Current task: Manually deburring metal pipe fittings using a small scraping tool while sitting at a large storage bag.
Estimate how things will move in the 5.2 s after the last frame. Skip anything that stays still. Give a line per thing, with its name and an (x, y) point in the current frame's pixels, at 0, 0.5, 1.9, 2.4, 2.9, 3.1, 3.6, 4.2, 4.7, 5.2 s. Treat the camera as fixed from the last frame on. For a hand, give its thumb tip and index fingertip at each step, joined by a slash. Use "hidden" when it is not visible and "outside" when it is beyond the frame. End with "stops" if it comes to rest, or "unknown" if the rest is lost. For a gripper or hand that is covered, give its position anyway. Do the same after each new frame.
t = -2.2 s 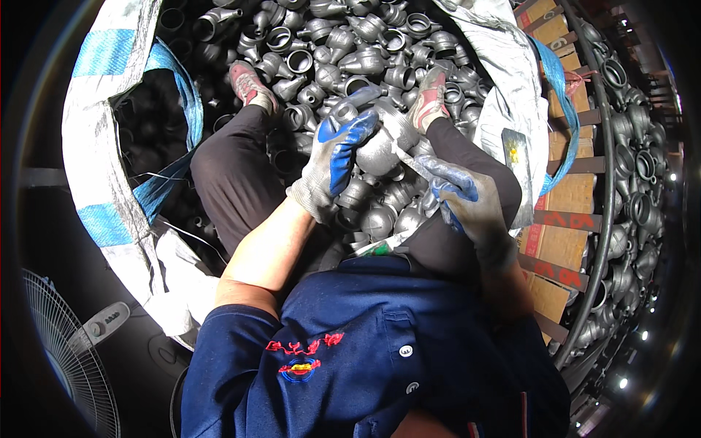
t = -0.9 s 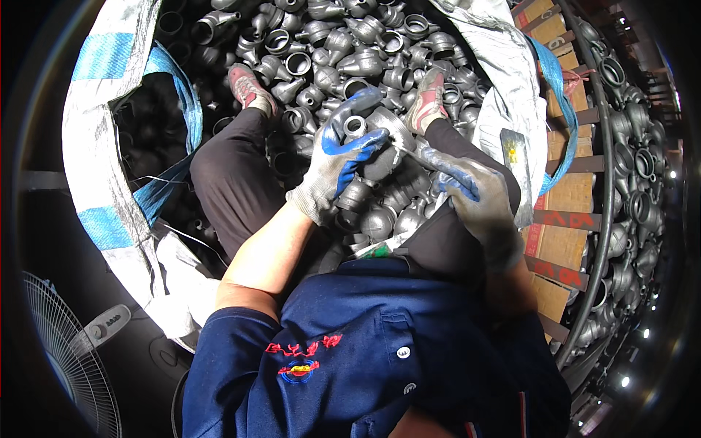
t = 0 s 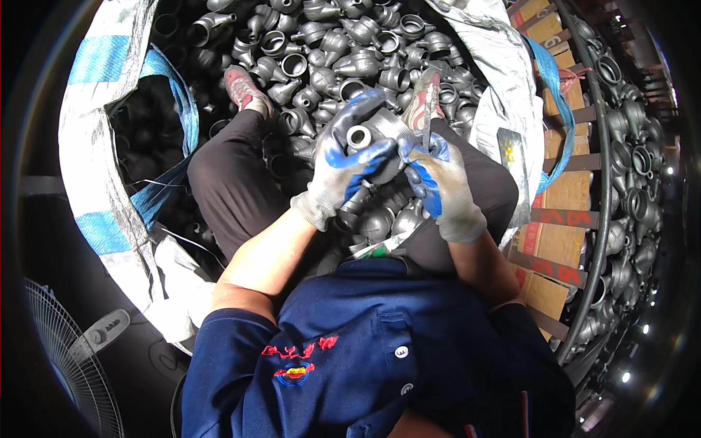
thin metal scraper blade: (426, 126) (425, 132) (408, 164) (440, 157) (407, 160) (405, 160) (415, 160) (403, 158) (439, 154) (439, 156)
left hand: (388, 144)/(376, 98) (395, 150)/(381, 106) (361, 120)/(375, 112) (364, 115)/(382, 104) (366, 117)/(379, 102) (366, 116)/(381, 102) (367, 119)/(381, 101) (369, 122)/(381, 114) (352, 110)/(377, 105) (376, 132)/(377, 113)
right hand: (410, 151)/(401, 138) (407, 161)/(405, 143) (412, 196)/(412, 161) (425, 183)/(418, 154) (427, 198)/(424, 164) (434, 193)/(428, 171) (422, 197)/(426, 163) (408, 186)/(407, 148) (431, 181)/(420, 167) (421, 180)/(416, 172)

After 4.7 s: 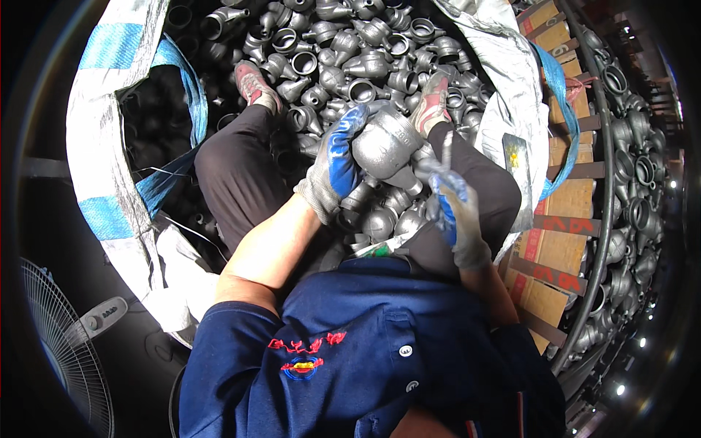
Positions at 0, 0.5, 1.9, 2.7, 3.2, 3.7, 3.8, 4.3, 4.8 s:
thin metal scraper blade: (447, 155) (447, 158) (469, 152) (455, 158) (460, 156) (457, 156) (458, 156) (451, 162) (456, 156)
gray metal pipe fitting: (387, 146) (395, 147) (411, 146) (396, 150) (401, 154) (397, 154) stops
left hand: (363, 108)/(389, 104) (385, 131)/(387, 112) (391, 130)/(395, 106) (376, 127)/(386, 112) (383, 121)/(389, 121) (377, 128)/(380, 118) (378, 126)/(384, 116) (378, 128)/(388, 117) (379, 121)/(384, 111)
right hand: (438, 182)/(428, 168) (428, 181)/(423, 173) (454, 168)/(445, 153) (437, 182)/(434, 160) (443, 179)/(439, 165) (440, 179)/(434, 162) (440, 179)/(435, 162) (434, 185)/(432, 167) (436, 176)/(428, 160)

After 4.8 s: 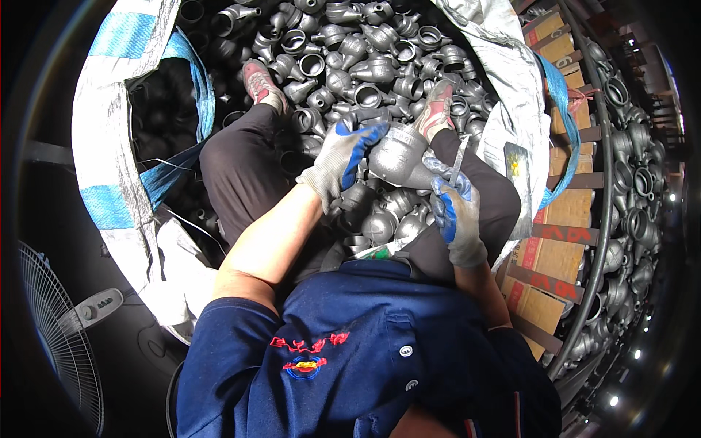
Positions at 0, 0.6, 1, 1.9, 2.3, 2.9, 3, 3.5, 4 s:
thin metal scraper blade: (458, 162) (461, 157) (458, 143) (660, 122) (468, 105) (450, 123) (451, 121) (455, 110) (461, 139)
gray metal pipe fitting: (398, 155) (398, 149) (395, 157) (642, 92) hidden hidden hidden hidden hidden
gray metal pipe fitting: (375, 70) (375, 70) (375, 70) (375, 70) (375, 70) (381, 65) (382, 67) (402, 85) (410, 123)
left hand: (384, 125)/(389, 116) (370, 129)/(379, 119) (361, 153)/(369, 128) (373, 133)/(380, 130) (361, 87)/(365, 87) (388, 75)/(374, 56) (389, 75)/(379, 63) (387, 79)/(389, 87) (397, 111)/(404, 107)
right hand: (437, 181)/(430, 165) (442, 168)/(437, 159) (444, 163)/(440, 146) (649, 107)/(645, 103) (468, 123)/(449, 117) (444, 139)/(436, 140) (446, 139)/(435, 141) (443, 123)/(437, 118) (443, 154)/(431, 153)

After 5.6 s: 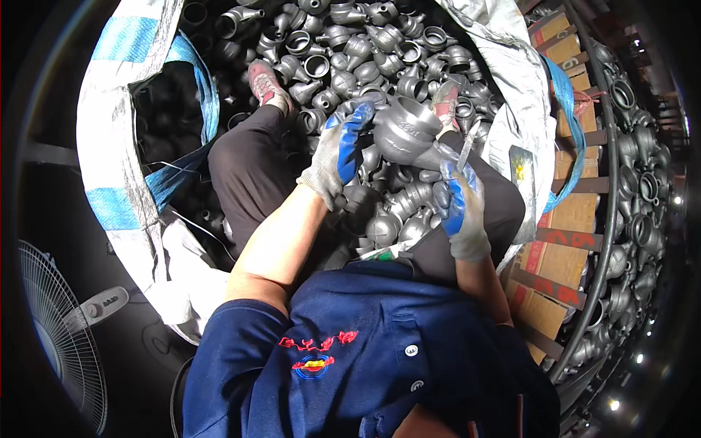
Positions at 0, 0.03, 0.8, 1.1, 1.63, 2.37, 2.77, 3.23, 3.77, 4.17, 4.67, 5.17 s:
thin metal scraper blade: (467, 149) (467, 149) (465, 148) (465, 148) (470, 148) (452, 148) (446, 150) (667, 145) (489, 124) (474, 121) (454, 125) (461, 148)
gray metal pipe fitting: (407, 131) (407, 131) (405, 139) (399, 139) (398, 147) (388, 148) (401, 141) (645, 98) hidden hidden hidden hidden
gray metal pipe fitting: (372, 98) (372, 98) (372, 98) (372, 98) (372, 98) (372, 98) (372, 98) (372, 98) (372, 98) (367, 105) (393, 120) (401, 138)
left hand: (367, 108)/(381, 105) (369, 108)/(382, 105) (372, 108)/(381, 98) (372, 112)/(376, 107) (373, 112)/(378, 116) (366, 111)/(376, 114) (364, 120)/(379, 123) (367, 126)/(374, 128) (367, 88)/(364, 85) (366, 98)/(369, 94) (384, 101)/(389, 98) (350, 95)/(367, 99)
right hand: (451, 167)/(440, 152) (454, 167)/(440, 153) (458, 165)/(439, 170) (449, 168)/(435, 161) (455, 163)/(438, 167) (444, 165)/(430, 157) (436, 168)/(421, 163) (658, 129)/(653, 120) (485, 132)/(467, 129) (465, 137)/(455, 140) (441, 140)/(440, 124) (447, 162)/(430, 153)

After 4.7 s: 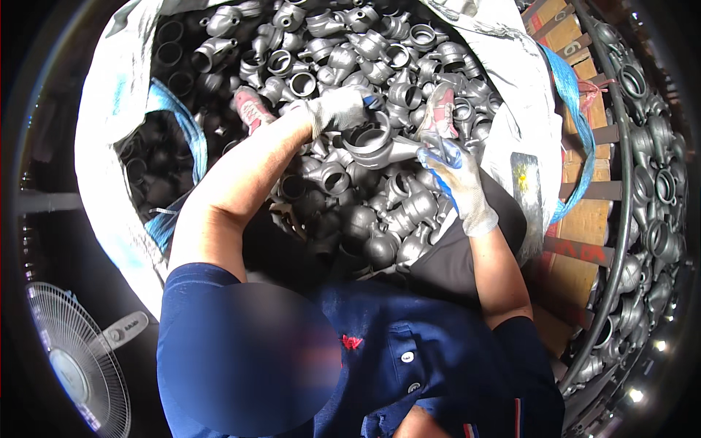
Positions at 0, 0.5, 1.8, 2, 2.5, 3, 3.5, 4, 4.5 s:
thin metal scraper blade: (440, 140) (449, 167) (419, 193) (411, 194) (379, 196) (386, 192) (379, 199) (381, 204) (395, 186)
gray metal pipe fitting: (372, 143) (377, 163) (357, 172) (356, 177) (356, 181) stops
left hand: (367, 119)/(372, 114) (316, 129)/(339, 126) (340, 145)/(347, 125) (348, 163)/(349, 137) (345, 158)/(354, 146) (347, 161)/(352, 144) (352, 174)/(354, 145) (354, 174)/(352, 147) (352, 165)/(354, 145)
right hand: (427, 160)/(426, 140) (433, 184)/(416, 175) (391, 222)/(390, 200) (396, 219)/(392, 197) (405, 220)/(391, 193) (414, 218)/(403, 193) (404, 226)/(393, 200) (407, 232)/(398, 210) (418, 218)/(411, 196)

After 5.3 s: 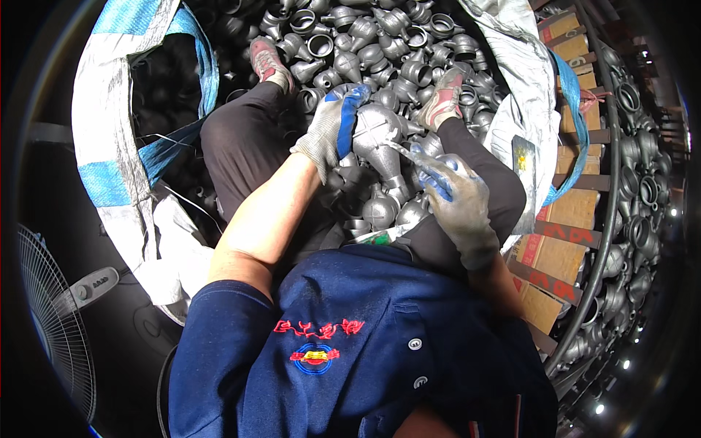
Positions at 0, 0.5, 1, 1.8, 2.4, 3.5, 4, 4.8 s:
thin metal scraper blade: (403, 151) (404, 151) (414, 152) (408, 167) (407, 169) (457, 142) (449, 142) (514, 137)
gray metal pipe fitting: (377, 135) (377, 134) (379, 138) (384, 141) (384, 140) (399, 130) (389, 136) (485, 99)
left hand: (369, 99)/(378, 98) (379, 118)/(381, 99) (376, 111)/(383, 106) (377, 106)/(389, 106) (382, 124)/(385, 109) (369, 90)/(384, 94) (373, 95)/(382, 100) (364, 89)/(380, 106)
right hand: (424, 182)/(418, 151) (434, 180)/(429, 158) (399, 178)/(410, 133) (394, 186)/(402, 149) (397, 184)/(401, 158) (451, 159)/(435, 160) (443, 158)/(428, 160) (511, 147)/(496, 139)

